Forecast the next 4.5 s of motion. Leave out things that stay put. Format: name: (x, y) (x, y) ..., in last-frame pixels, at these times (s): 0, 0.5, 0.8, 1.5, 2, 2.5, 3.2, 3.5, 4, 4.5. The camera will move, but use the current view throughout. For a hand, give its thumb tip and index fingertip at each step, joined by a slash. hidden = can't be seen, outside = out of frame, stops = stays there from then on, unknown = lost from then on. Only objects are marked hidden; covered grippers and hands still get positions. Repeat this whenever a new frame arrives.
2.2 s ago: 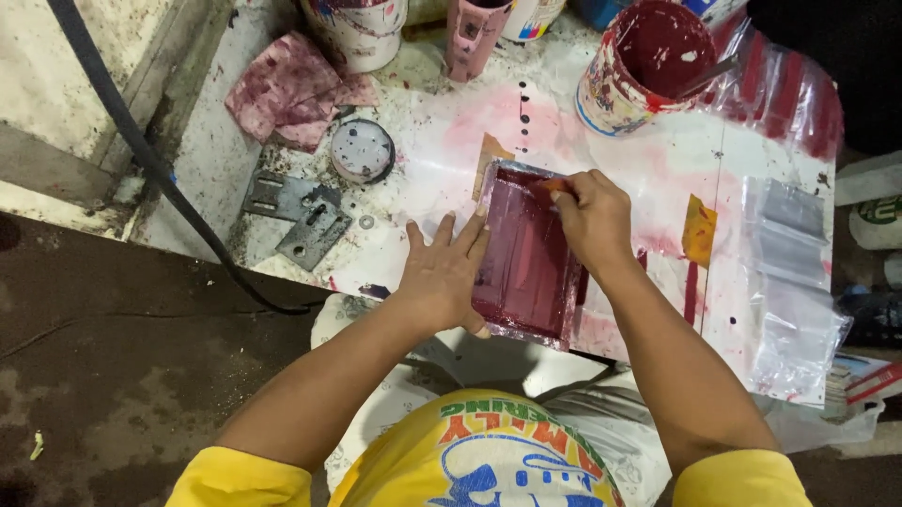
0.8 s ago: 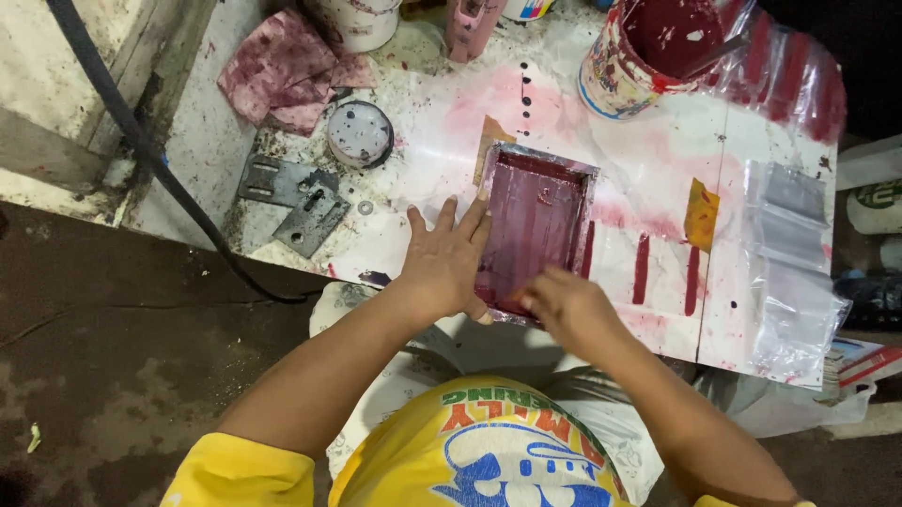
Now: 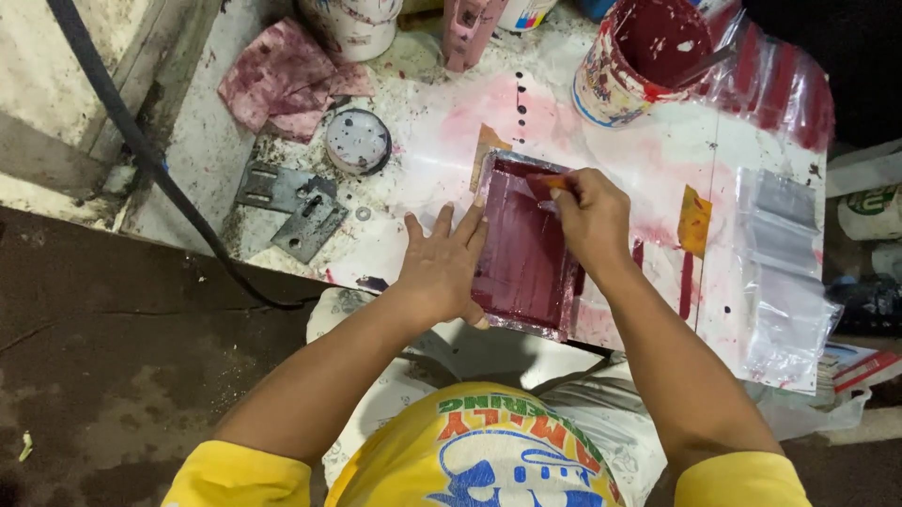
small orange squeegee: (551, 184) (545, 187) (524, 168) (551, 192) (532, 238) (542, 248) (548, 198) (552, 187) (533, 220) (512, 289)
right hand: (551, 192)/(555, 190) (547, 192)/(550, 189) (525, 170)/(528, 172) (553, 197)/(561, 189) (533, 237)/(542, 242) (544, 253)/(548, 247) (543, 204)/(551, 193) (551, 193)/(558, 181) (534, 220)/(541, 222) (517, 295)/(516, 296)

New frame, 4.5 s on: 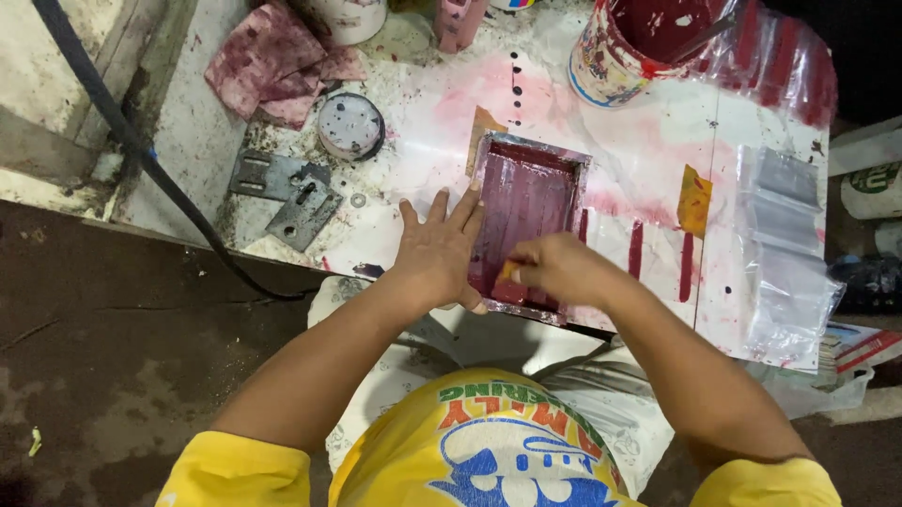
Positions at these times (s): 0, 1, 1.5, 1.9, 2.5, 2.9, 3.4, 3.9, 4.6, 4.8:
small orange squeegee: (509, 273) (544, 178) (547, 161) (538, 171) (521, 273) (543, 179) (542, 184) (543, 163) (518, 288) (549, 207)
right hand: (514, 278)/(513, 280) (541, 188)/(550, 180) (554, 170)/(552, 151) (542, 174)/(547, 176) (523, 278)/(525, 272) (537, 184)/(544, 167) (537, 190)/(544, 176) (547, 155)/(549, 159) (516, 294)/(523, 289) (538, 210)/(545, 195)

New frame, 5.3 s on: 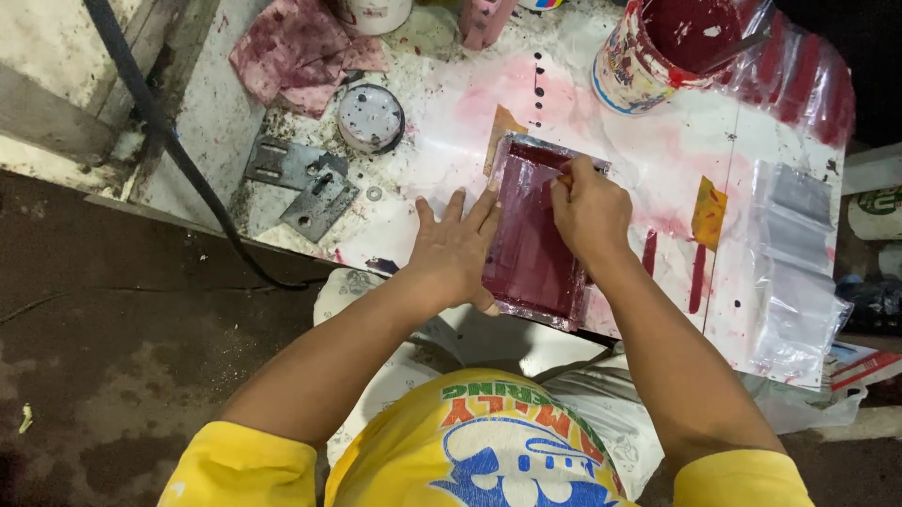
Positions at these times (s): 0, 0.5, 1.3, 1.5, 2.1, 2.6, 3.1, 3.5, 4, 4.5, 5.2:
small orange squeegee: (562, 182) (560, 183) (530, 172) (538, 174) (562, 182) (568, 183) (574, 174) (540, 160) (502, 248) (576, 189) (570, 169)
right hand: (556, 183)/(566, 176) (555, 189)/(563, 180) (531, 176)/(540, 185) (517, 300)/(524, 304) (569, 185)/(572, 176) (570, 186)/(575, 178) (577, 179)/(581, 175) (550, 168)/(550, 152) (509, 254)/(518, 261) (575, 187)/(582, 178) (575, 172)/(577, 157)

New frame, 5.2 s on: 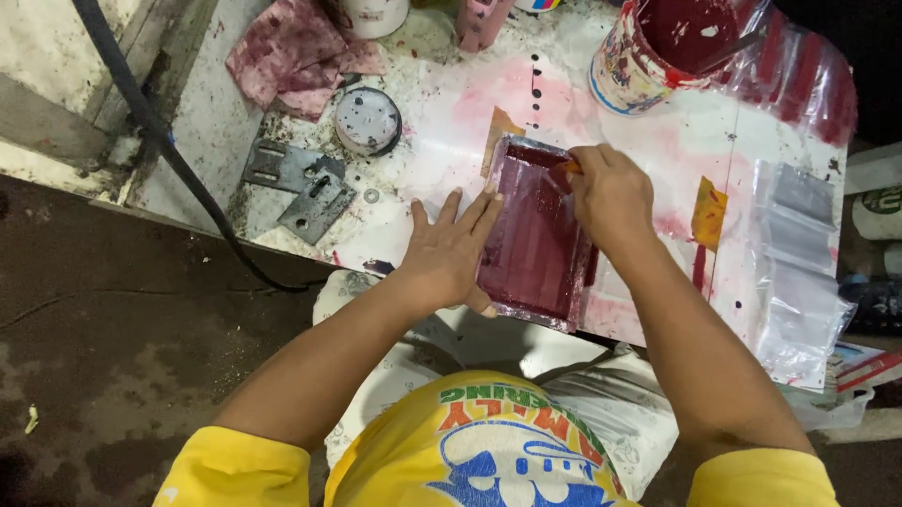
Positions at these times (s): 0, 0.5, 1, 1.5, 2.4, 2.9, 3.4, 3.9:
small orange squeegee: (568, 169) (554, 185) (534, 304) (565, 182) (563, 175) (555, 165) (526, 304) (570, 183)
right hand: (573, 172)/(575, 157) (557, 185)/(561, 187) (535, 310)/(541, 313) (562, 185)/(569, 172) (567, 183)/(569, 160) (563, 165)/(567, 169) (527, 304)/(539, 316) (563, 191)/(576, 173)

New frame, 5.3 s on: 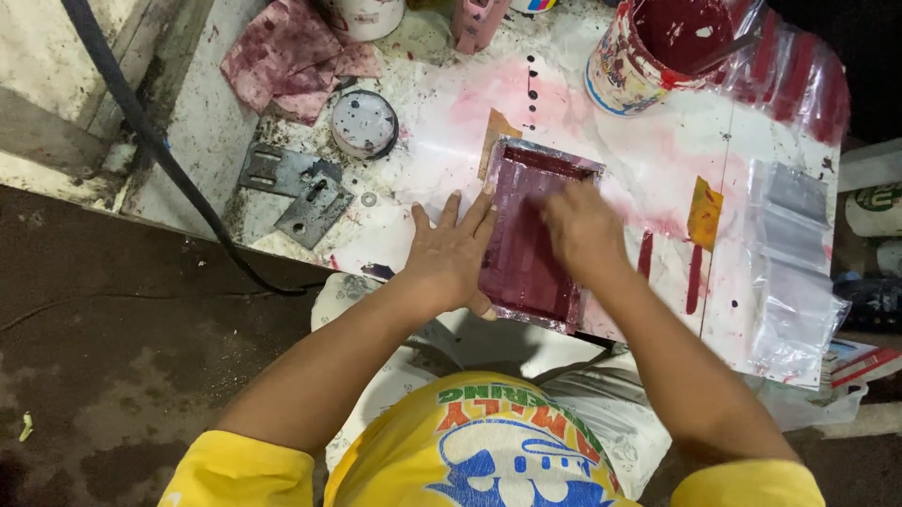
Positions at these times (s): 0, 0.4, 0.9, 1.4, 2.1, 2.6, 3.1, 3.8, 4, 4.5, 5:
small orange squeegee: (543, 208) (535, 288) (559, 170) (557, 175) (550, 171) (528, 298) (565, 180) (550, 167) (536, 177) (516, 304) (524, 295)
right hand: (542, 206)/(553, 214) (528, 286)/(537, 274) (560, 173)/(568, 163) (557, 180)/(562, 169) (557, 174)/(559, 174) (530, 305)/(541, 314) (571, 183)/(578, 165) (563, 176)/(562, 163) (542, 183)/(549, 185) (526, 311)/(529, 316) (545, 307)/(540, 299)

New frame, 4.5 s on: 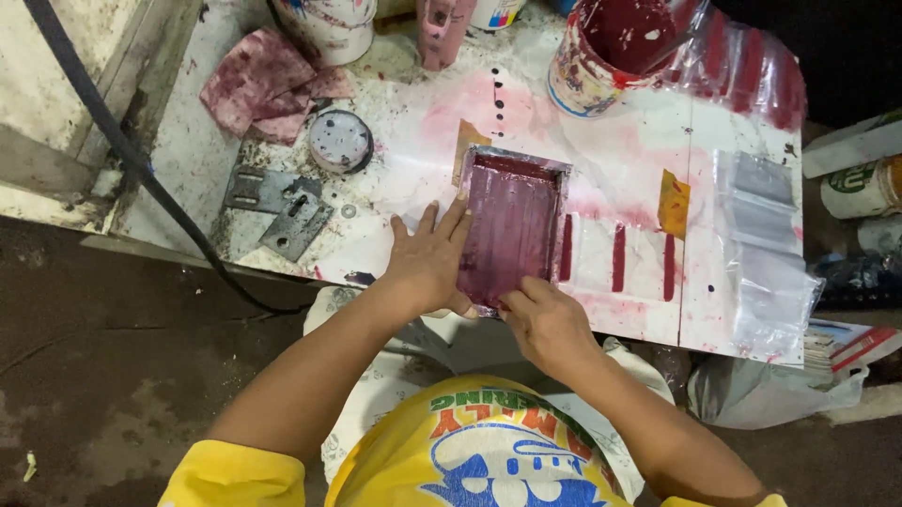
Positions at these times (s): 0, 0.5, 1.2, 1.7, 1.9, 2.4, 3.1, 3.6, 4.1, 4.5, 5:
small screen-printing frame with red ink: (509, 235) (509, 235) (509, 235) (509, 235) (509, 235) (509, 240) (506, 244) (395, 178) (372, 171) (374, 175) (392, 174)
left hand: (472, 316)/(467, 219) (475, 315)/(467, 218) (490, 260)/(470, 212) (442, 234)/(426, 212) (443, 234)/(425, 224) (466, 242)/(440, 239) (456, 231)/(445, 236) (335, 173)/(318, 192) (310, 174)/(299, 180) (314, 177)/(302, 178) (364, 183)/(339, 153)
right hand: (506, 308)/(509, 312) (522, 301)/(517, 295) (527, 339)/(534, 309) (698, 288)/(702, 274) (689, 284)/(691, 270) (682, 284)/(682, 273) (684, 285)/(680, 273) (683, 285)/(680, 274) (681, 285)/(677, 274) (681, 284)/(679, 273) (681, 283)/(684, 279)

